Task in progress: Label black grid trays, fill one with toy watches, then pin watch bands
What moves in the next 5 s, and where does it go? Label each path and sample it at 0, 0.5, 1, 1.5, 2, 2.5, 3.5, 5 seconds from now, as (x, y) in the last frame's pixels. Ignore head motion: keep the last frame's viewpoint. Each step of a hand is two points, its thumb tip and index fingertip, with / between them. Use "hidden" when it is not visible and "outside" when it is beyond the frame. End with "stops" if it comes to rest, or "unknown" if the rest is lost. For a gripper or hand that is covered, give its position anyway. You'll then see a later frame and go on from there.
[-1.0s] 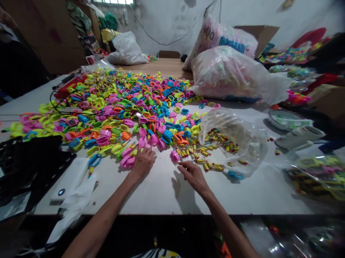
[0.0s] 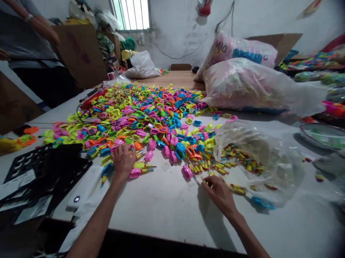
pink toy watch: (152, 145) (160, 163) (173, 191) (166, 188) (166, 195) (167, 202) (165, 207) (154, 178)
pink toy watch: (187, 171) (187, 171) (187, 171) (187, 171) (187, 171) (187, 171) (187, 171) (161, 190)
yellow pencil-shaped pin: hidden (200, 184) (182, 188) (187, 190) (181, 193) (179, 198) (178, 203) (156, 168)
left hand: (135, 149)/(131, 148) (161, 164)/(164, 159) (176, 194)/(178, 177) (170, 189)/(170, 185) (168, 193)/(169, 194) (169, 200)/(172, 201) (169, 202)/(162, 207) (166, 190)/(165, 188)
right hand: (204, 182)/(204, 185) (192, 186)/(194, 184) (180, 191)/(180, 183) (179, 191)/(184, 192) (177, 192)/(179, 189) (178, 195)/(176, 192) (183, 202)/(178, 195) (179, 177)/(179, 177)

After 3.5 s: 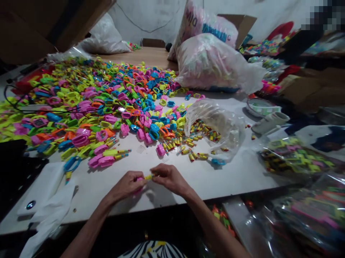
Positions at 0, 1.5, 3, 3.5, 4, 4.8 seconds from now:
pink toy watch: (139, 185) (125, 161) stops
pink toy watch: (161, 150) (135, 171) (143, 173) (143, 174) (144, 179) hidden
yellow pencil-shaped pin: (148, 178) (127, 151) (127, 151) (127, 151) (127, 151) hidden
yellow pencil-shaped pin: hidden (151, 154) hidden (152, 169) (153, 174) hidden
left hand: (143, 179)/(138, 186) (139, 170)/(140, 168) (150, 175)/(150, 172) (151, 174)/(147, 172) (152, 179)/(151, 175) (151, 140)/(148, 139)
right hand: (156, 176)/(152, 171) (154, 156)/(154, 156) (152, 171)/(155, 170) (155, 168)/(156, 170) (156, 172)/(160, 179) (165, 159)/(166, 162)

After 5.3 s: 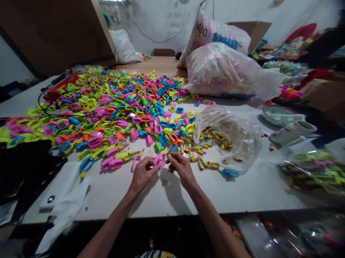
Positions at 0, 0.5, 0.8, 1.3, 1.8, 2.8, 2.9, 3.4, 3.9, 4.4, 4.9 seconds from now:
pink toy watch: (160, 161) (132, 142) (132, 142) (147, 139) (153, 173) (149, 188) (148, 188) (149, 194) (138, 166) (131, 156) (131, 156)
blue toy watch: hidden (169, 155) (169, 155) (169, 155) (169, 155) (169, 155) (169, 155) (169, 155) (169, 155) (164, 157) (153, 178)
yellow pencil-shaped pin: hidden (171, 167) (174, 168) (175, 168) (158, 166) (157, 181) (156, 182) (157, 192) (144, 161) (140, 149) (140, 149)
left hand: (160, 164)/(158, 166) (148, 165)/(148, 153) (124, 150)/(130, 144) (149, 139)/(148, 139) (153, 171)/(154, 169) (151, 185)/(153, 188) (151, 185)/(154, 189) (157, 192)/(152, 197) (145, 168)/(143, 167) (163, 163)/(166, 157) (155, 168)/(158, 159)
right hand: (169, 156)/(168, 156) (168, 167)/(168, 167) (171, 169)/(171, 169) (173, 167)/(172, 167) (155, 166)/(152, 163) (160, 182)/(154, 180) (160, 184)/(154, 180) (160, 192)/(153, 191) (176, 158)/(174, 157) (180, 162)/(179, 159) (168, 167)/(170, 167)

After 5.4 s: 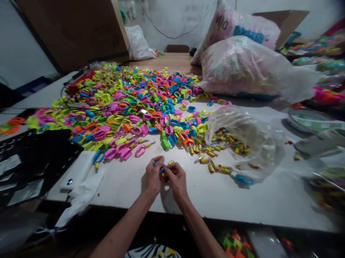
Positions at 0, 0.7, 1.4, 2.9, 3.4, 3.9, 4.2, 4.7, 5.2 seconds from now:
blue toy watch: (160, 170) (158, 167) (157, 171) hidden hidden (138, 156) stops
green toy watch: (166, 144) (166, 144) (166, 144) (166, 144) (166, 144) (166, 144) (168, 154) (162, 170) (159, 180)
yellow pencil-shaped pin: (169, 166) (165, 165) (165, 168) hidden hidden hidden hidden (148, 158) (148, 158)
yellow pencil-shaped pin: hidden hidden (173, 184) (178, 172) (181, 167) (183, 162) (181, 158) (171, 165) (168, 172)
left hand: (163, 159)/(162, 158) (160, 169)/(160, 168) (164, 170)/(158, 173) unknown
right hand: (165, 166)/(169, 170) (167, 170)/(168, 168) (170, 172)/(167, 178) (173, 166)/(171, 161) unknown

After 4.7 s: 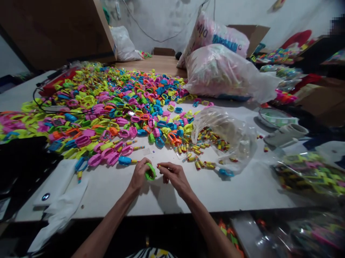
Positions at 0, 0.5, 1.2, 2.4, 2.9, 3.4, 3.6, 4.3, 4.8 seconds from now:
green toy watch: (150, 172) (147, 184) (146, 183) (147, 183) (150, 176) (121, 152) stops
blue toy watch: hidden hidden hidden hidden (160, 142) (160, 142) (161, 141) (154, 167) (153, 171)
yellow pencil-shaped pin: (160, 167) (156, 175) (160, 173) (158, 177) (159, 177) (149, 167) (145, 163) (131, 151) (131, 151)
left hand: (151, 168)/(152, 169) (151, 178)/(153, 181) (152, 178)/(154, 181) (158, 174)/(152, 179) (158, 177)/(151, 183) (153, 147)/(153, 147) (161, 145)/(161, 144) (159, 169)/(157, 167) (160, 170)/(158, 164)
right hand: (160, 167)/(157, 166) (159, 175)/(154, 173) (160, 177)/(159, 173) (159, 182)/(158, 177) (159, 183)/(155, 179) (175, 146)/(177, 145) (176, 149)/(176, 148) (159, 163)/(165, 165) (162, 163)/(162, 165)

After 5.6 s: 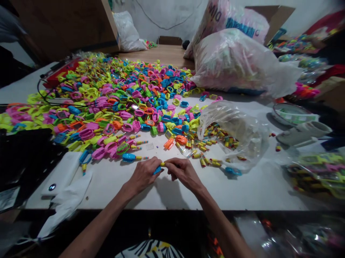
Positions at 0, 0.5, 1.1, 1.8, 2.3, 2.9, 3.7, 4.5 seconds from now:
blue toy watch: (157, 170) (155, 173) (138, 150) stops
orange toy watch: (169, 143) (169, 143) (170, 144) (160, 162) (158, 174) (145, 152) stops
orange toy watch: (181, 140) (181, 140) (181, 140) (181, 140) (181, 140) (183, 142) (165, 166) (163, 170)
yellow pencil-shaped pin: (163, 164) (162, 171) (148, 146) stops
yellow pencil-shaped pin: hidden hidden (177, 146) (167, 158) (165, 173) (154, 148) stops
left hand: (162, 170)/(162, 167) (161, 175)/(158, 175) (173, 146)/(169, 147) (167, 164)/(164, 160) (165, 177)/(161, 177) (176, 146)/(180, 139) (173, 164)/(167, 161) (171, 170)/(167, 166)
right hand: (165, 163)/(162, 168) (165, 170)/(162, 173) (178, 148)/(177, 149) (170, 159)/(166, 163) (167, 173)/(167, 178) (198, 154)/(192, 151) (175, 160)/(176, 160) (174, 165)/(171, 165)

